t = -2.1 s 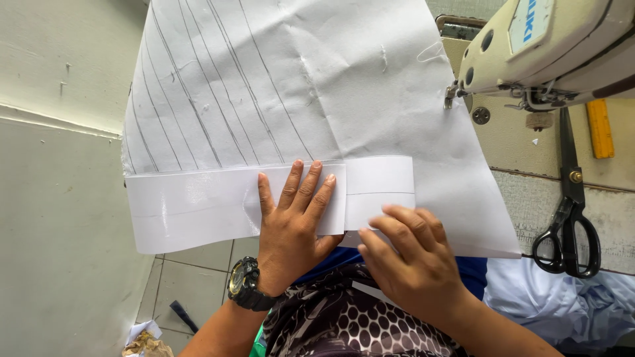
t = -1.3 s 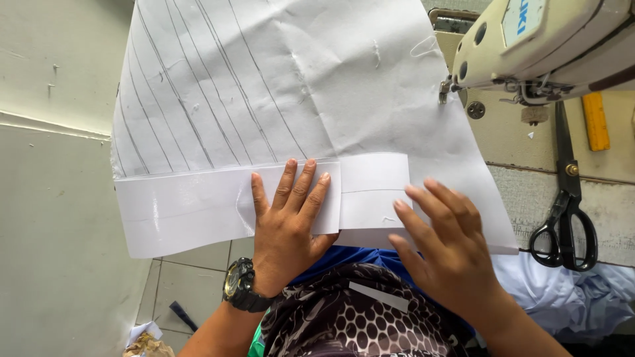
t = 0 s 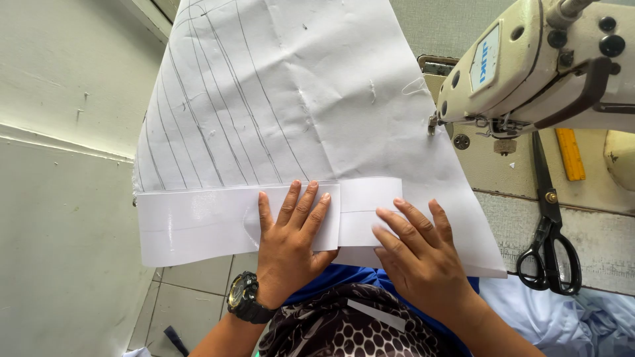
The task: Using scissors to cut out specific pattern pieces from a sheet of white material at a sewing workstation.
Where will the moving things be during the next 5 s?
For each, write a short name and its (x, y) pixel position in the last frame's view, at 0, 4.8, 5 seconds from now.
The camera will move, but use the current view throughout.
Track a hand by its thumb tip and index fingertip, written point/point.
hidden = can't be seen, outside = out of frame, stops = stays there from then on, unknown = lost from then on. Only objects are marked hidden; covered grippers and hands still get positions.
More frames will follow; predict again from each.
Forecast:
long white interfacing strip: (270, 218) (520, 183) (378, 186)
left hand: (339, 246)/(327, 196) (509, 238)/(543, 210) (361, 169)/(380, 175)
right hand: (378, 250)/(377, 232) (410, 298)/(413, 297) (396, 301)/(383, 284)

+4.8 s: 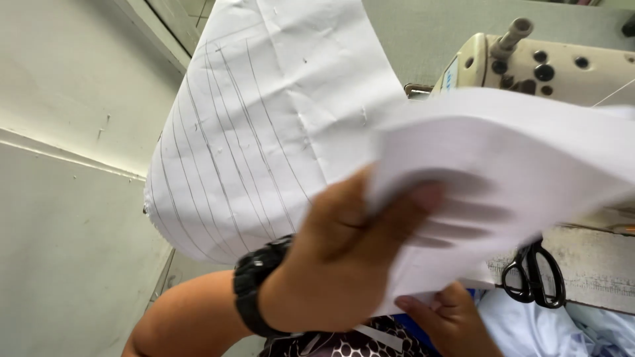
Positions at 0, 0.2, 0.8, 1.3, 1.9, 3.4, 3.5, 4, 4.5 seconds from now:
long white interfacing strip: (476, 188) (356, 192) (370, 224) (408, 252) (397, 278) (418, 264) (420, 264) (414, 263) (412, 264)
left hand: (431, 212)/(458, 192) (321, 162)/(338, 168) (347, 200)/(361, 159) (376, 231)/(406, 198) (368, 267)/(390, 258) (407, 274)/(417, 266) (411, 274)/(421, 265) (403, 260)/(408, 262) (394, 257)/(404, 252)
right hand: (399, 305)/(403, 306) (383, 304)/(371, 290) (390, 311)/(381, 305) (438, 304)/(433, 282) (430, 282)/(422, 265) (420, 280)/(415, 259) (420, 278)/(418, 257) (420, 272)/(432, 265) (415, 276)/(427, 267)

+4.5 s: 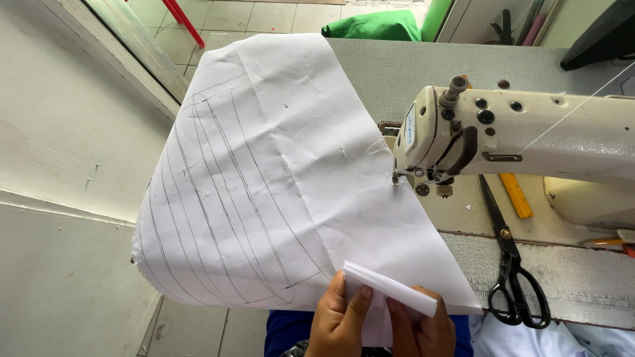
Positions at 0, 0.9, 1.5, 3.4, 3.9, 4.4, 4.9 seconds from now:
long white interfacing strip: (387, 296) (396, 331) outside (496, 356) (478, 346) (376, 320) (443, 338)
left hand: (367, 290)/(377, 285) (397, 328)/(369, 335) (404, 352)/(409, 352) unknown
right hand: (393, 306)/(404, 296) (415, 343)/(396, 314) outside/(512, 353) (492, 356)/(499, 351) outside/(476, 340) outside outside/(497, 325)

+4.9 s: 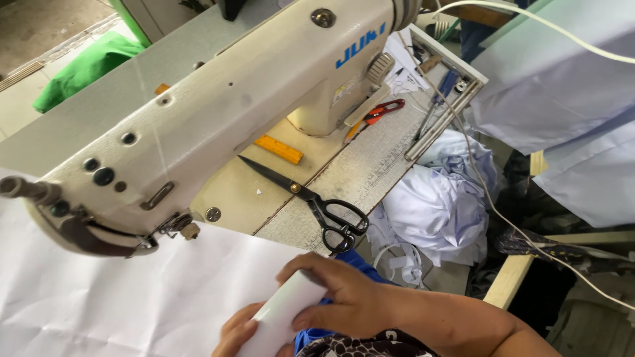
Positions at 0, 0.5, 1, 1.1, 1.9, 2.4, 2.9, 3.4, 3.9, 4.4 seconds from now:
long white interfacing strip: (282, 315) (292, 323) (289, 330) (284, 338) (349, 156) (352, 107) (345, 106) (341, 104) (337, 105) (345, 99)
left hand: (292, 344)/(254, 320) (296, 345)/(276, 317) (294, 335)/(265, 317) (295, 353)/(257, 329) (237, 329)/(211, 317) (249, 326)/(236, 317) (257, 323)/(244, 312) (257, 323)/(245, 312) (257, 320)/(246, 308) (259, 319)/(247, 307)
right hand: (299, 325)/(282, 281) (312, 333)/(289, 297) (311, 321)/(295, 302) (307, 338)/(294, 310) (372, 158)/(365, 151) (373, 101)/(358, 94) (365, 107)/(348, 79) (358, 97)/(347, 78) (351, 103)/(343, 80) (364, 82)/(356, 76)

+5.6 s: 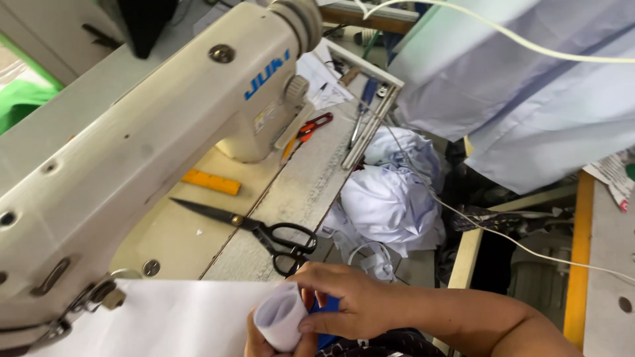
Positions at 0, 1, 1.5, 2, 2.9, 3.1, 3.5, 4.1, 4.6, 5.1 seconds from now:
long white interfacing strip: (281, 315) (318, 279) (336, 248) (331, 277) (309, 264) (328, 280) (308, 297) (278, 314) (252, 321) (287, 287)
large pale blue fabric piece: (474, 71) (485, 66) (433, 107) (433, 107) (433, 107) (433, 107) (433, 107) (433, 107) hidden hidden
left hand: (309, 324)/(281, 296) (347, 295)/(327, 253) (365, 283)/(339, 230) (272, 275)/(298, 233) outside/(260, 306) outside/(256, 287) (289, 321)/(301, 309) (249, 319)/(256, 310) (163, 341)/(160, 318) (169, 325)/(158, 297)
right hand: (307, 322)/(286, 288) (557, 2)/outside (461, 102)/(446, 84) (350, 256)/(321, 202) (342, 236)/(335, 209) (355, 263)/(343, 243) (307, 289)/(302, 286) (289, 293)/(269, 278) (297, 310)/(284, 302) (337, 262)/(313, 240)

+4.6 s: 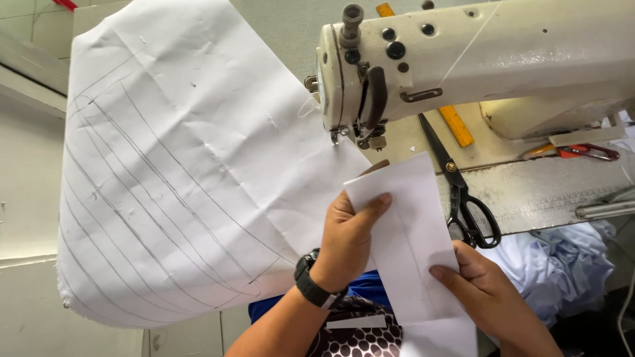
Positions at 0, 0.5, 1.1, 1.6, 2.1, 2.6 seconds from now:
long white interfacing strip: (412, 248) (454, 254) (489, 191) (516, 211) (488, 171) (465, 164)
left hand: (385, 201)/(388, 185) (375, 194)/(372, 168) (382, 225)/(377, 195) (375, 234)/(377, 211) (342, 241)/(342, 217) (292, 241)/(284, 213)
right hand: (436, 274)/(424, 259) (501, 277)/(492, 241) (521, 184)/(506, 159) (565, 218)/(547, 191) (518, 164)/(509, 135) (544, 165)/(541, 147)

